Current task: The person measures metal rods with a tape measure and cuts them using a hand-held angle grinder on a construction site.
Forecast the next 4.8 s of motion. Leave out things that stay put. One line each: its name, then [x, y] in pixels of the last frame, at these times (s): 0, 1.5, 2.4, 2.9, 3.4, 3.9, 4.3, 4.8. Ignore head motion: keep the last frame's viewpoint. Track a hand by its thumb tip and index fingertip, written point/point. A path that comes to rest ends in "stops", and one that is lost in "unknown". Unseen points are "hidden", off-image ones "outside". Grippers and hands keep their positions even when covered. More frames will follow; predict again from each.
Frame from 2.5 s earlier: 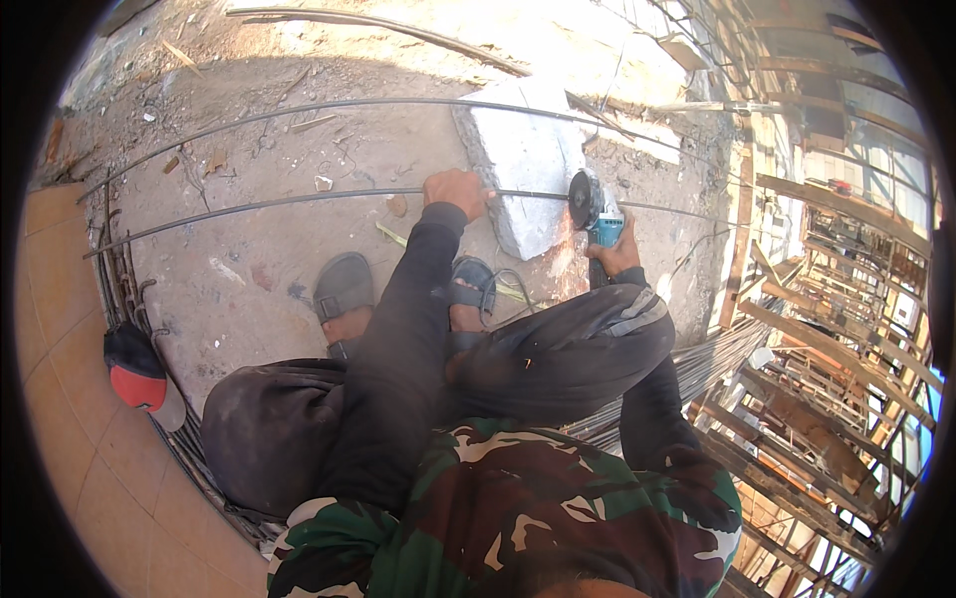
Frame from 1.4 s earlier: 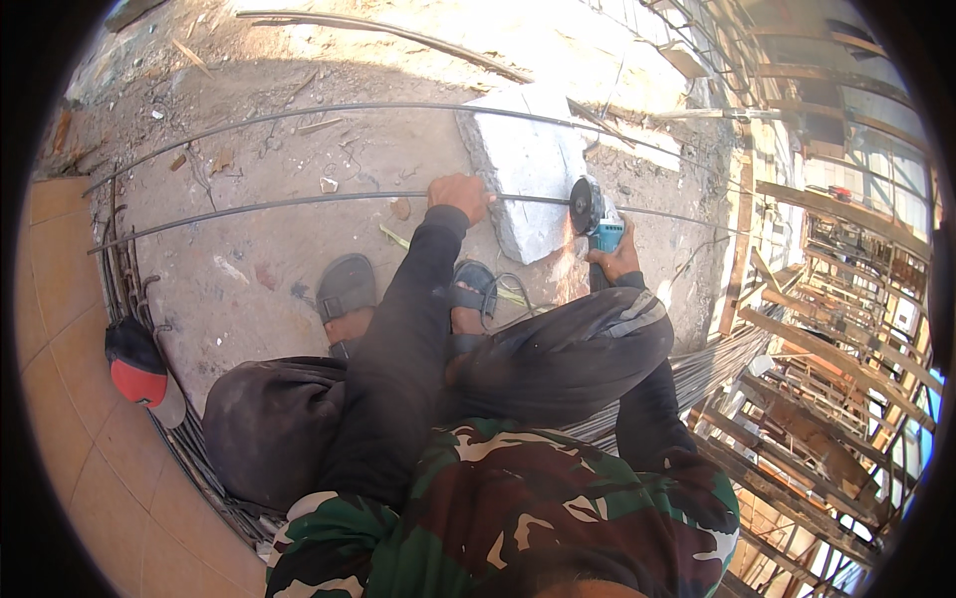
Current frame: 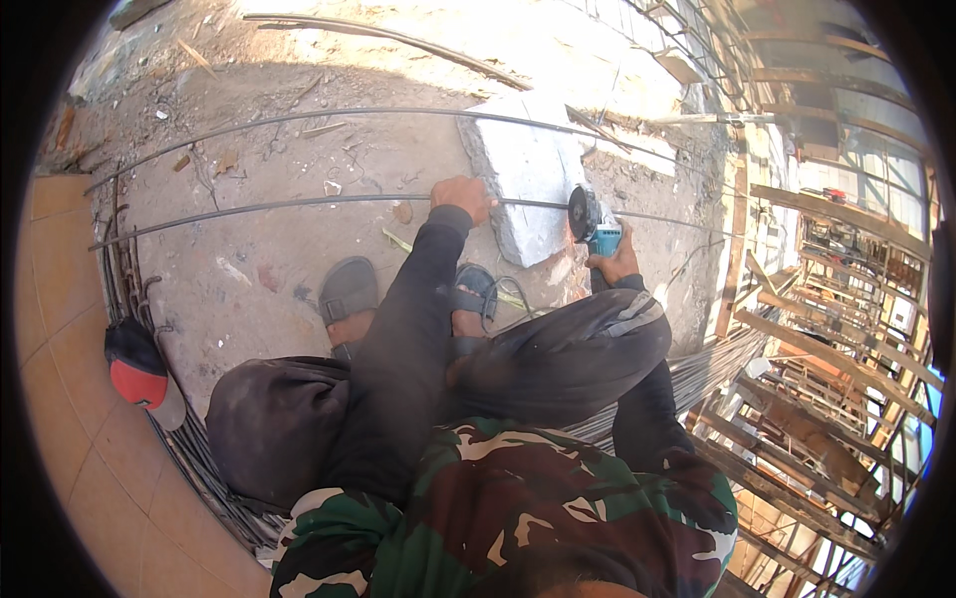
teal angle grinder: [600, 235] [601, 229] [673, 265] [671, 269] [640, 225] [601, 140] [600, 154] [599, 197]
thin steel rod: [344, 199] [345, 191] [390, 172] [381, 166] [364, 190] [330, 177] stops
thin steel rod: [341, 111] [341, 111] [341, 111] [341, 111] [341, 111] [346, 111] [344, 126] [333, 162]
left hand: [495, 201]/[471, 203] [495, 206]/[473, 205] [529, 189]/[491, 183] [521, 160]/[494, 158] [453, 200]/[423, 200] [444, 114]/[430, 104] [447, 120]/[429, 123] [444, 146]/[426, 148]
right hand: [589, 259]/[616, 217] [590, 254]/[618, 213] [657, 266]/[664, 267] [661, 269]/[663, 263] [629, 230]/[652, 218] [584, 160]/[619, 134] [583, 166]/[617, 151] [583, 207]/[619, 191]

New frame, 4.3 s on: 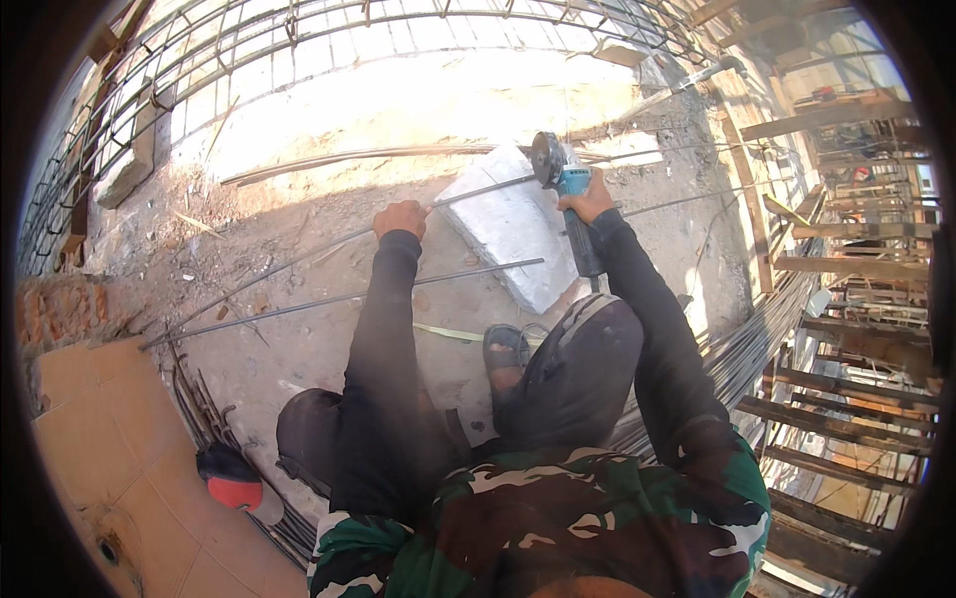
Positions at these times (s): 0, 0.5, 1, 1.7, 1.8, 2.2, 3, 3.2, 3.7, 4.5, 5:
teal angle grinder: [572, 182] [586, 223] [575, 221] [576, 219] [574, 217] [577, 217] [576, 215] [574, 211] stops
thin steel rod: [347, 238] [349, 270] [360, 269] [357, 270] [356, 271] [358, 270] [355, 269] [355, 270] [355, 270] [355, 269] [346, 274]
left hand: [427, 208]/[415, 215] [434, 231]/[420, 238] [440, 229]/[424, 237] [444, 229]/[430, 237] stops
right hand: [560, 201]/[588, 171] [573, 240]/[604, 208] [567, 240]/[591, 202] [566, 238]/[585, 198] [566, 238]/[586, 197] [567, 238]/[587, 196] [568, 235]/[587, 193] stops

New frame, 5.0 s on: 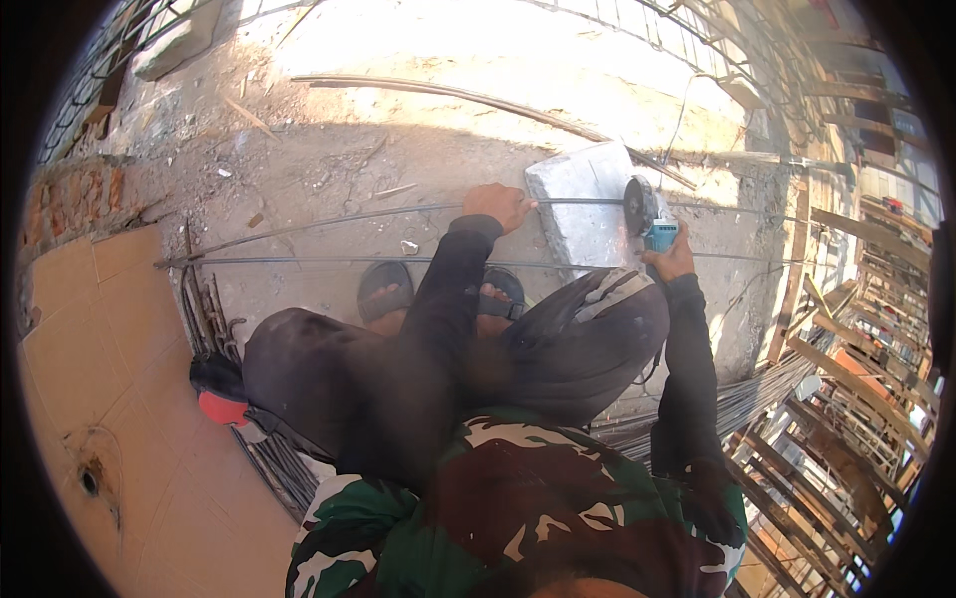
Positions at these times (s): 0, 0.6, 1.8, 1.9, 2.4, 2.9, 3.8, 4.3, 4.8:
thin steel rod: [406, 209] [379, 211] [419, 206] [416, 206] [413, 207] stops

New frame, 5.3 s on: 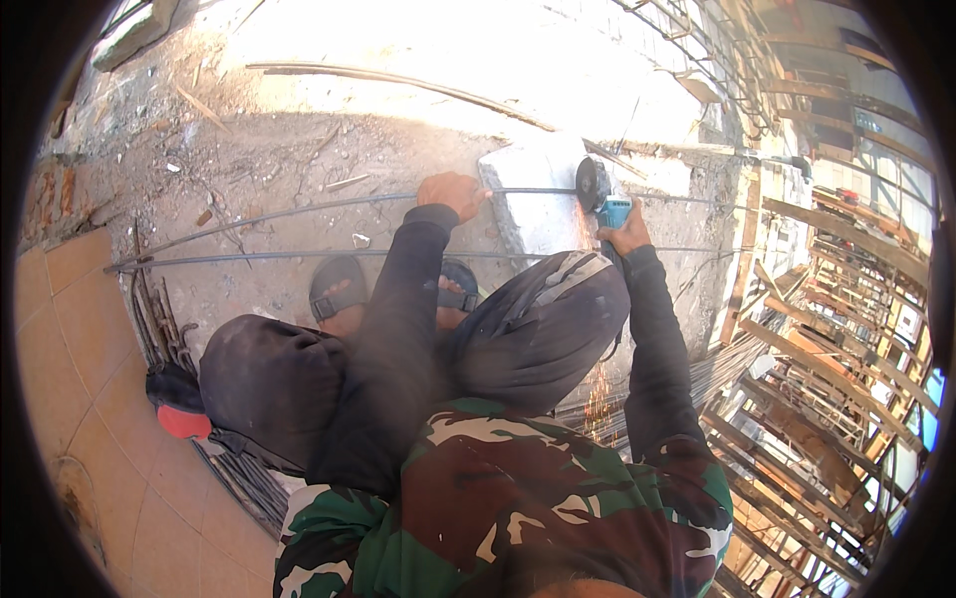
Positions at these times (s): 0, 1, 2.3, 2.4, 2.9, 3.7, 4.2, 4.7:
teal angle grinder: [612, 211] [619, 228] [644, 262] [642, 259] [637, 267] [595, 307] [584, 319] [607, 334]
thin steel rod: [353, 202] [356, 198] [456, 209] [456, 209] [456, 209] [456, 209] [456, 209] [367, 196]
left hand: [489, 192]/[468, 195] [487, 192]/[467, 193] [586, 282]/[578, 266] [583, 279]/[577, 259] [566, 290]/[577, 260] [437, 84]/[440, 64] [259, 202]/[260, 164] [318, 222]/[311, 187]
right hand: [599, 231]/[627, 200] [605, 246]/[632, 223] [633, 245]/[630, 249] [633, 240]/[629, 247] [614, 243]/[616, 252] [588, 303]/[583, 310] [583, 309]/[579, 325] [495, 261]/[497, 245]

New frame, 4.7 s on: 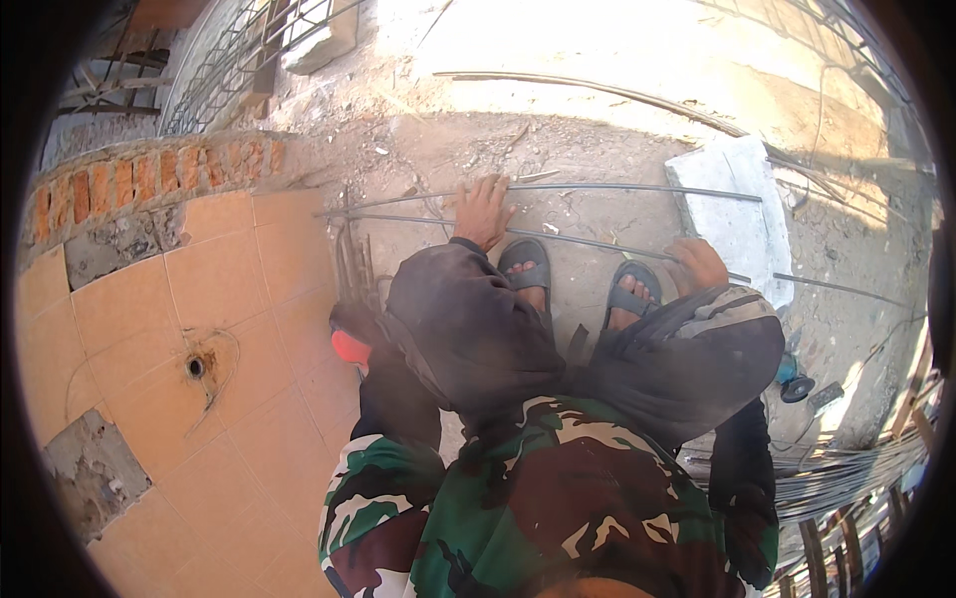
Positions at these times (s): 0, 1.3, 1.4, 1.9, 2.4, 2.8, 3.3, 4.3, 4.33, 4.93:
thin steel rod: [545, 235] [568, 200] [563, 199] [609, 196] [567, 200] stops
thin steel rod: [545, 185] [577, 196] [571, 195] [622, 197] [568, 195] stops
turquoise tape measure: hidden hidden hidden hidden [654, 424] [685, 425] [663, 199] [800, 302] [802, 302] [763, 256]
left hand: [513, 208]/[507, 176] [499, 199]/[486, 193] [497, 202]/[483, 194] [484, 207]/[486, 180] [461, 200]/[468, 173] [479, 186]/[481, 157] [578, 169]/[586, 169] [335, 248]/[338, 246] [342, 246]/[343, 242] [378, 215]/[379, 216]
right hand: [672, 267]/[675, 251] [612, 205]/[605, 192] [611, 206]/[604, 193] [659, 254]/[664, 247] [665, 431]/[670, 443] [679, 420]/[695, 421] [651, 212]/[646, 180] [817, 308]/[812, 294] [815, 310]/[810, 295] [767, 262]/[763, 248]

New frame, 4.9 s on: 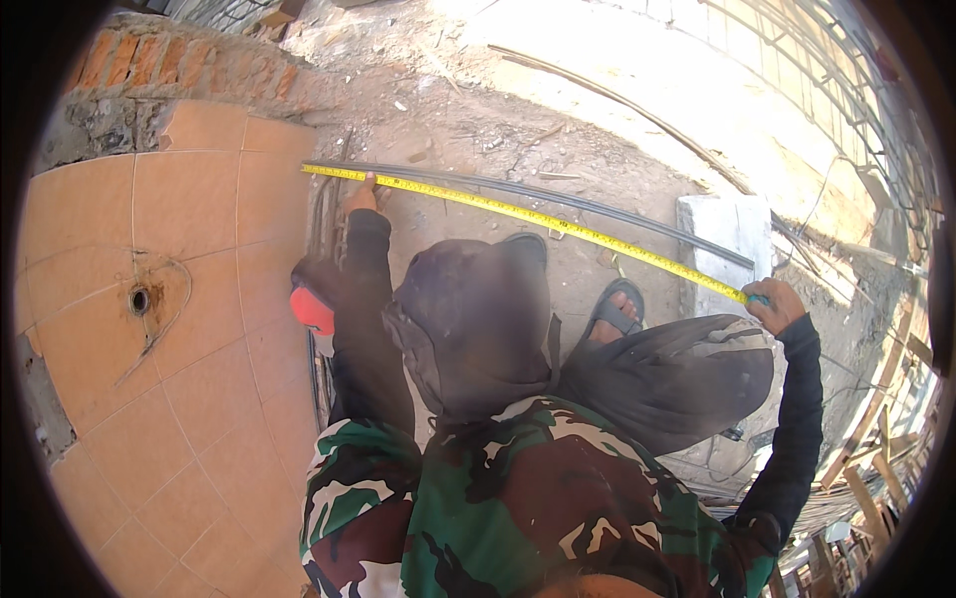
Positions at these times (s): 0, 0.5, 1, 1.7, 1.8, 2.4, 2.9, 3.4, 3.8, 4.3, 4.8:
turquoise tape measure: [757, 300] [752, 295] [790, 297] [782, 276] [782, 277] [774, 301] [676, 263] hidden hidden hidden hidden
bunch of steel rods: [645, 112] [645, 112] [645, 112] [645, 112] [645, 112] [645, 112] [645, 112] [650, 131] [647, 132] [610, 106] [586, 174]
left hand: [371, 174]/[370, 176] [373, 167]/[378, 171] [362, 176]/[364, 182] [357, 179]/[360, 186] [359, 179]/[361, 185] [386, 154]/[387, 160] [598, 215]/[593, 221] [629, 124]/[648, 117] [620, 112]/[629, 103] [507, 93]/[501, 85] [428, 161]/[427, 149]
right hand: [752, 307]/[749, 294] [747, 304]/[745, 291] [779, 300]/[789, 288] [773, 279]/[782, 271] [774, 279]/[782, 271] [765, 304]/[765, 288] [701, 351]/[702, 331] [612, 441]/[633, 446] [605, 450]/[616, 453] [767, 339]/[781, 337] [614, 185]/[626, 174]

